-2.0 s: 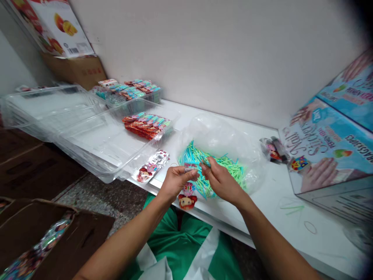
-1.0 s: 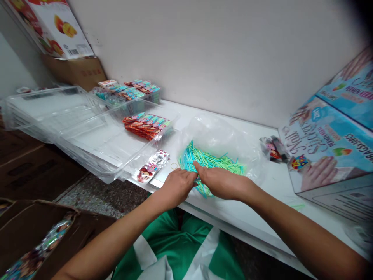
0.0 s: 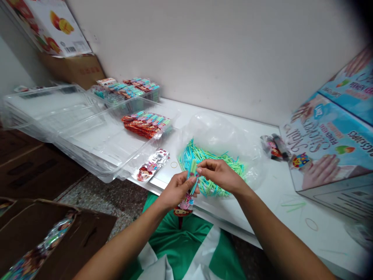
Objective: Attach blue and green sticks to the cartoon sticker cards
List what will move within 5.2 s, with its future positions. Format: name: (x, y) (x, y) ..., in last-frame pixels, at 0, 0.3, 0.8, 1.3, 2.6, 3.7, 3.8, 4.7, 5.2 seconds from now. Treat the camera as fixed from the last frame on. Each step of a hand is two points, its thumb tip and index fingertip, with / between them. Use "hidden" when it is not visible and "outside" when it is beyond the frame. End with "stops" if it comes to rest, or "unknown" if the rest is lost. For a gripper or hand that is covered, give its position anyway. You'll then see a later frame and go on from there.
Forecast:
cartoon printed card packet: (186, 201) (186, 201) (186, 200) (187, 202) (187, 202) (183, 201) (184, 201) (184, 187) (169, 178)
bunch of blue and green sticks: (193, 178) (192, 176) (193, 177) (194, 179) (194, 181) (189, 189) (189, 189) (185, 181) (170, 171)
left hand: (198, 178)/(199, 183) (197, 176)/(198, 181) (197, 177)/(199, 181) (197, 177)/(200, 185) (197, 180)/(199, 188) (194, 182)/(195, 184) (196, 183)/(196, 184) (186, 185)/(189, 176) (173, 183)/(176, 179)
right hand: (198, 171)/(197, 173) (200, 171)/(197, 169) (199, 171)/(197, 169) (200, 170)/(198, 173) (198, 167)/(194, 165) (204, 159)/(200, 151) (203, 158)/(200, 153) (194, 172)/(191, 163) (170, 175)/(171, 173)

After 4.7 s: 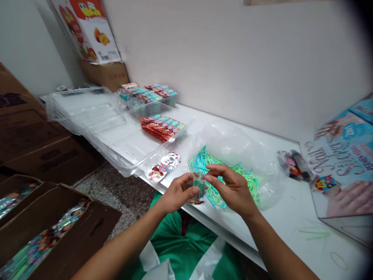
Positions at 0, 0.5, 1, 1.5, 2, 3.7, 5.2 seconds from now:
cartoon printed card packet: (198, 191) (184, 180) (149, 127) (145, 115) hidden hidden hidden
bunch of blue and green sticks: (199, 186) (185, 174) (153, 117) hidden hidden hidden hidden
cartoon printed card packet: hidden hidden hidden hidden (165, 156) (167, 164) (220, 142)
left hand: (200, 189)/(202, 181) (188, 186)/(189, 182) (152, 127)/(150, 123) (151, 111)/(149, 108) unknown
right hand: (208, 178)/(206, 169) (185, 177)/(186, 176) (198, 154)/(197, 147) (222, 154)/(220, 153) (212, 157)/(208, 157) unknown

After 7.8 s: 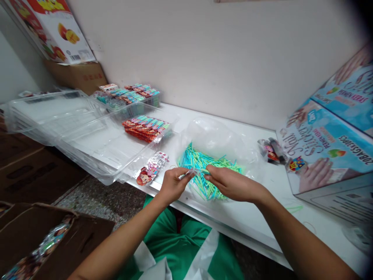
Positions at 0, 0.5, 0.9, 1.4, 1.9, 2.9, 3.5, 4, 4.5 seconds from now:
cartoon printed card packet: (185, 175) (185, 193) (186, 210) (189, 202) (191, 202) (191, 206) (189, 208) (189, 206) (190, 191)
bunch of blue and green sticks: (199, 171) (198, 179) (197, 188) (192, 177) (194, 179) (195, 183) (195, 183) (196, 183) (192, 173)
left hand: (195, 175)/(196, 174) (196, 184)/(197, 182) (202, 192)/(200, 195) (195, 183)/(197, 188) (196, 182)/(197, 190) (197, 184)/(199, 190) (197, 185)/(200, 189) (197, 184)/(199, 191) (192, 181)/(195, 185)
right hand: (206, 178)/(211, 182) (205, 186)/(194, 171) (195, 170)/(190, 170) (198, 175)/(197, 178) (201, 177)/(200, 180) (199, 176)/(197, 177) (197, 175)/(197, 177) (201, 179)/(198, 177) (198, 178)/(196, 166)

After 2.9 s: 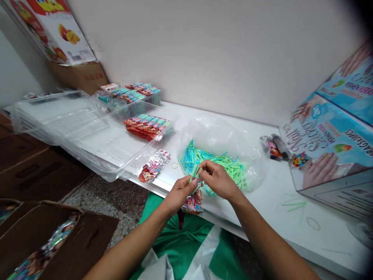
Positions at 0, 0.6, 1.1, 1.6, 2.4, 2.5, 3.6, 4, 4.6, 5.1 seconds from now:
cartoon printed card packet: (192, 202) (191, 203) (191, 202) (191, 187) (148, 127) (145, 116) hidden hidden hidden hidden
bunch of blue and green sticks: (196, 179) (196, 179) (197, 179) (194, 170) (147, 114) (147, 104) hidden hidden hidden hidden
cartoon printed card packet: hidden hidden hidden hidden (152, 162) (152, 162) (159, 160) (171, 165) (176, 192) (171, 188)
left hand: (198, 180)/(200, 186) (198, 181)/(202, 185) (198, 180)/(201, 187) (194, 177)/(196, 181) (154, 124)/(152, 116) (152, 110)/(150, 104) (160, 166)/(160, 167) (172, 161)/(175, 161) (183, 176)/(182, 180) (176, 172)/(177, 174)
right hand: (200, 172)/(199, 173) (199, 171)/(198, 174) (202, 175)/(199, 174) (199, 174)/(197, 163) (211, 152)/(212, 142) (213, 153)/(213, 146) (214, 170)/(209, 168) (199, 173)/(196, 168) (196, 166)/(198, 172) (197, 158)/(200, 160)

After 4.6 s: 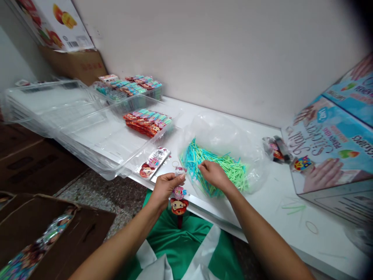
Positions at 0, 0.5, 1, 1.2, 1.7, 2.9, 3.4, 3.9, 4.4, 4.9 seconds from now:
cartoon printed card packet: (179, 193) (173, 189) (175, 169) (185, 146) (196, 144) (190, 177) (187, 172) (188, 172) (189, 175) (189, 175)
bunch of blue and green sticks: hidden hidden (206, 145) (202, 153) (213, 155) (210, 159) (200, 168) (199, 168) (199, 170) (198, 173)
left hand: (186, 176)/(184, 180) (178, 172)/(179, 174) (179, 153)/(181, 155) (191, 139)/(192, 143) (197, 142)/(198, 145) (199, 165)/(193, 170) (194, 171)/(192, 172) (196, 173)/(192, 174) (197, 177)/(192, 177) (197, 179)/(191, 178)
right hand: (199, 166)/(200, 172) (199, 157)/(202, 159) (208, 151)/(206, 151) (207, 157)/(203, 157) (219, 148)/(209, 152) (206, 164)/(205, 170) (206, 175)/(211, 176) (205, 175)/(210, 176) (206, 174)/(211, 176) (205, 178)/(210, 180)

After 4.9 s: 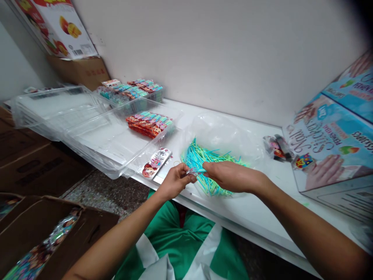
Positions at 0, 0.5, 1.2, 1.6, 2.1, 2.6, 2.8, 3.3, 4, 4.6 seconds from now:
cartoon printed card packet: (189, 173) (189, 183) (189, 201) (192, 202) (192, 204) (191, 205) (191, 205) (192, 204) (191, 206) (189, 206)
bunch of blue and green sticks: (199, 171) (199, 178) (196, 175) (201, 177) (202, 179) (200, 181) stops
left hand: (197, 176)/(192, 176) (201, 184)/(201, 184) (200, 175)/(201, 180) (202, 176)/(203, 181) (202, 177)/(203, 183) (203, 179)/(203, 186) stops
right hand: (205, 175)/(211, 177) (206, 182)/(201, 178) (202, 168)/(203, 172) (206, 172)/(204, 172) (206, 171)/(206, 175) (204, 170)/(201, 172) (205, 171)/(204, 173) (204, 171)/(201, 173) stops

